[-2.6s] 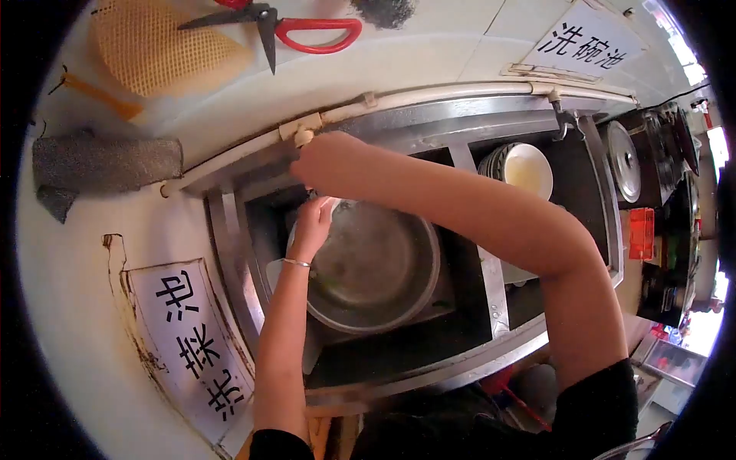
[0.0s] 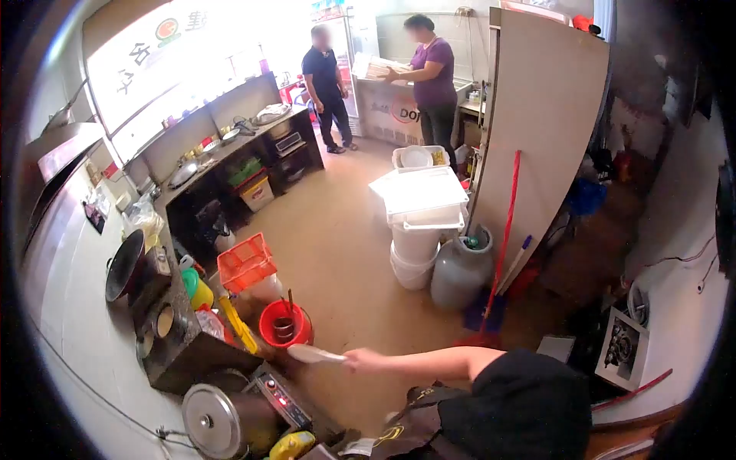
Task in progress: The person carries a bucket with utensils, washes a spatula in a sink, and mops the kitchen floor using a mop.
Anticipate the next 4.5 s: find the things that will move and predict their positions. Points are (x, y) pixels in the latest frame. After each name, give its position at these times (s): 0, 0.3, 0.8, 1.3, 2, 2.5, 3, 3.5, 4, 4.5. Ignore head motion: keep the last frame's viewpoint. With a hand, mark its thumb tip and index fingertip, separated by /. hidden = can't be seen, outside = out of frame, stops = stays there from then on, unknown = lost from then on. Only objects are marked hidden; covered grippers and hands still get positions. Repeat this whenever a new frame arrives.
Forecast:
white plastic rice spatula: (319, 355) (403, 298) (336, 234) (340, 208) (350, 163) (373, 175) (416, 177) (424, 172) stops
left hand: (290, 458)/(276, 455) (302, 333)/(291, 326) (284, 273)/(277, 274) (293, 173)/(291, 171) (295, 165)/(294, 166) (311, 142)/(314, 143) (337, 134)/(338, 136) (350, 128)/(349, 131) (360, 134)/(362, 136) (368, 148)/(372, 151)
right hand: (344, 363)/(343, 363) (407, 299)/(407, 302) (349, 213)/(348, 214) (339, 184)/(340, 186) (344, 144)/(343, 147) (359, 153)/(358, 155) (402, 156)/(405, 156) (404, 157)/(409, 158) (388, 158)/(391, 160) (357, 178)/(357, 182)

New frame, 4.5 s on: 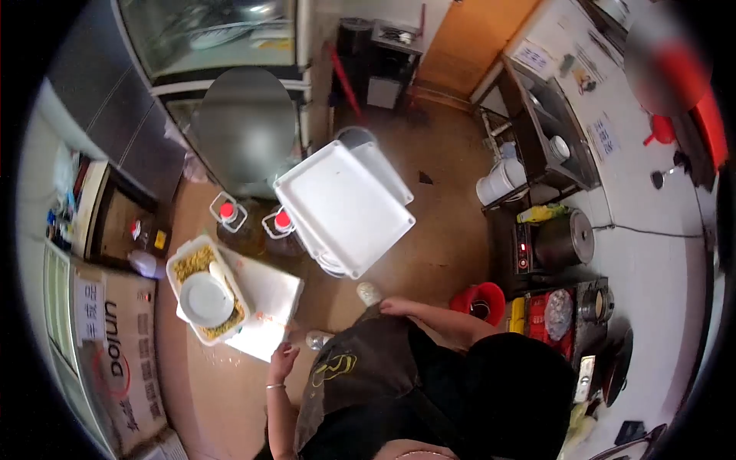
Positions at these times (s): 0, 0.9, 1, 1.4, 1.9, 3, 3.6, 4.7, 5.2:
red-handled string mop: (419, 34) (419, 34) (419, 34) (419, 34) (419, 34) (426, 36) (446, 51) (475, 234) (416, 299)
left hand: (296, 351)/(290, 344) (389, 262)/(386, 263) (413, 239)/(409, 238) (479, 156)/(473, 157) (464, 109)/(457, 112) (461, 55)/(456, 60) (468, 69)/(461, 74) (508, 180)/(509, 185) (470, 257)/(464, 269)
right hand: (381, 313)/(383, 312) (422, 171)/(418, 169) (434, 170)/(431, 167) (496, 176)/(494, 178) (477, 111)/(474, 113) (420, 18)/(420, 14) (446, 42)/(445, 42) (499, 207)/(499, 216) (446, 284)/(449, 282)

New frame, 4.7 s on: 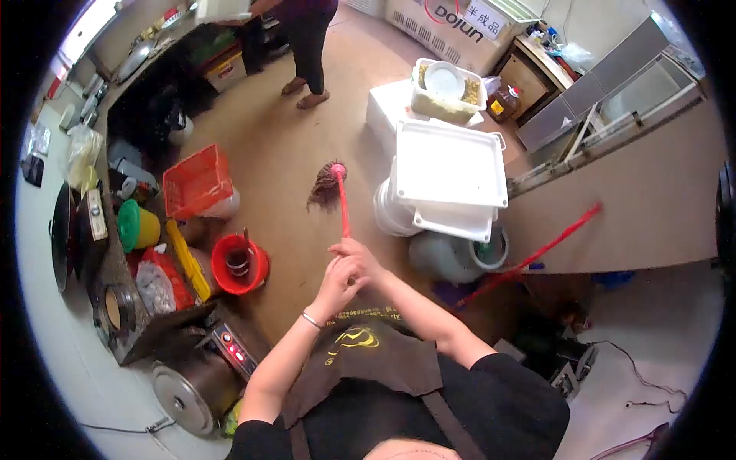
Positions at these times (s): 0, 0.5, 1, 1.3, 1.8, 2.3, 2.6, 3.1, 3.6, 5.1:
red-handled string mop: (344, 209) (343, 147) (333, 99) (355, 75) (402, 50) (378, 52) (368, 46) (413, 49) (386, 54) (392, 48)
left hand: (367, 280)/(360, 276) (337, 172)/(336, 156) (299, 83)/(300, 82) (267, 78)/(267, 84) (298, 38)/(297, 43) (296, 48)/(295, 52) (305, 30)/(303, 34) (295, 32)/(294, 36) (295, 40)/(293, 44) (286, 39)/(285, 43)
right hand: (340, 263)/(333, 250) (326, 170)/(324, 174) (316, 98)/(315, 98) (343, 68)/(343, 69) (389, 41)/(390, 43) (387, 43)/(390, 40) (377, 29)/(376, 34) (405, 35)/(404, 37) (385, 41)/(393, 42) (385, 39)/(381, 44)

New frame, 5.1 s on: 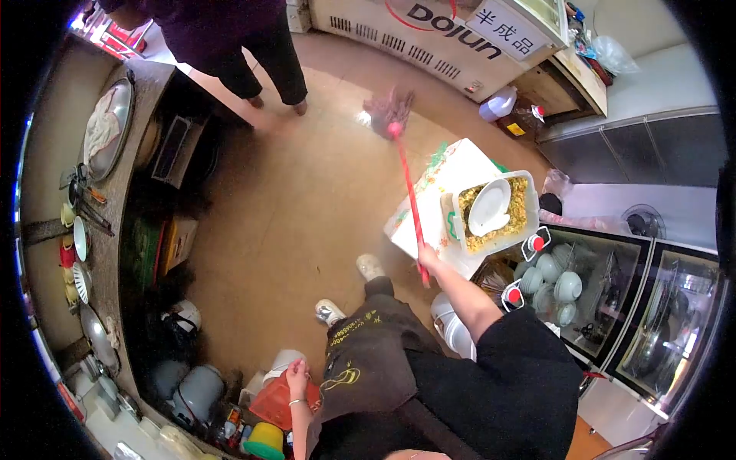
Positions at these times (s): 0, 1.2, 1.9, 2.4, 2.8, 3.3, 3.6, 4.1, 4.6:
red-handled string mop: (408, 187) (379, 174) (283, 116) (302, 165) (379, 148) (329, 241) (305, 340) (306, 294) (325, 100)
left hand: (302, 362)/(302, 359) (183, 239)/(186, 235) (182, 172)/(185, 172) (174, 182)/(175, 182) (171, 175)/(174, 174) (181, 177)/(184, 176) (187, 176)/(190, 176) (174, 185)/(175, 185) (179, 169)/(181, 168)
right hand: (420, 240)/(417, 250) (357, 212)/(357, 219) (283, 184)/(299, 175) (311, 246)/(316, 256) (350, 181)/(343, 186) (289, 317)/(287, 325) (267, 378)/(263, 386) (267, 350)/(267, 356) (311, 144)/(311, 150)

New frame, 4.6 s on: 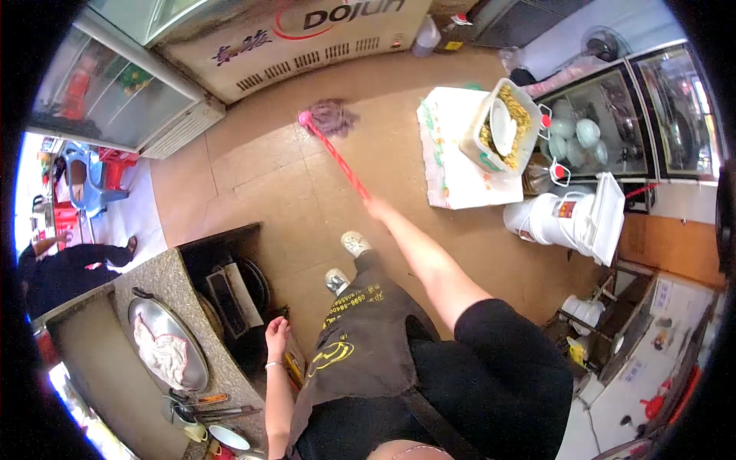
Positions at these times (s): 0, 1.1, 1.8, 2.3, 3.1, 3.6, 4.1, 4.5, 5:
red-handled string mop: (338, 159) (476, 335) (318, 303) (433, 331) (514, 343) (392, 406) (476, 379) (523, 380) (423, 388)
left hand: (285, 320)/(284, 318) (320, 393)/(320, 392) (324, 401)/(324, 399) (373, 405)/(373, 404) (418, 413)/(416, 411) (409, 454)/(409, 452) (427, 445)/(426, 443) (425, 440)/(424, 438) (422, 446)/(421, 444)
right hand: (364, 201)/(365, 205) (497, 368)/(501, 365) (361, 331)/(363, 321) (499, 352)/(502, 344) (543, 371)/(543, 368) (438, 403)/(441, 396) (528, 394)/(533, 386) (552, 393)/(558, 388) (460, 390)/(465, 391)

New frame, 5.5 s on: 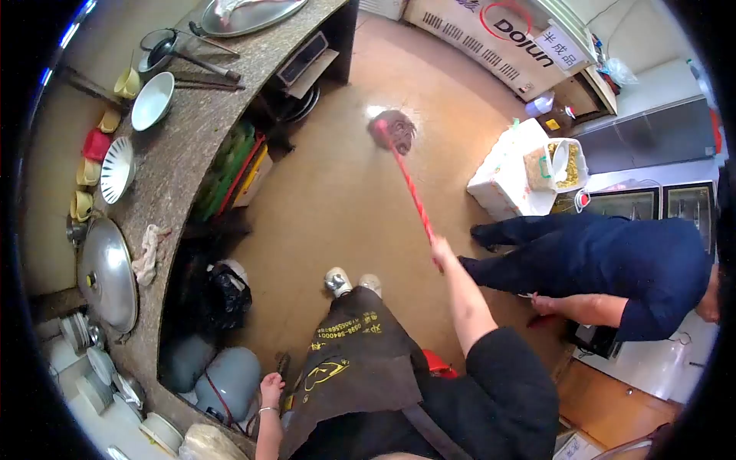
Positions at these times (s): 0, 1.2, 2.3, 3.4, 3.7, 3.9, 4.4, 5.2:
red-handled string mop: (409, 186) (412, 93) (413, 77) (403, 107) (397, 98) (396, 117) (400, 116) (405, 115)
left hand: (278, 374)/(278, 373) (296, 220)/(293, 221) (300, 190)/(298, 193) (295, 186)/(294, 189) (285, 188)/(285, 189) (276, 200)/(275, 201) (279, 212)/(278, 215) (306, 195)/(305, 197)
right hand: (430, 235)/(430, 246) (420, 140)/(424, 143) (428, 120)/(427, 132) (417, 161)/(417, 177) (410, 146)/(408, 163) (410, 175)/(410, 193) (418, 174)/(419, 193) (424, 175)/(423, 195)

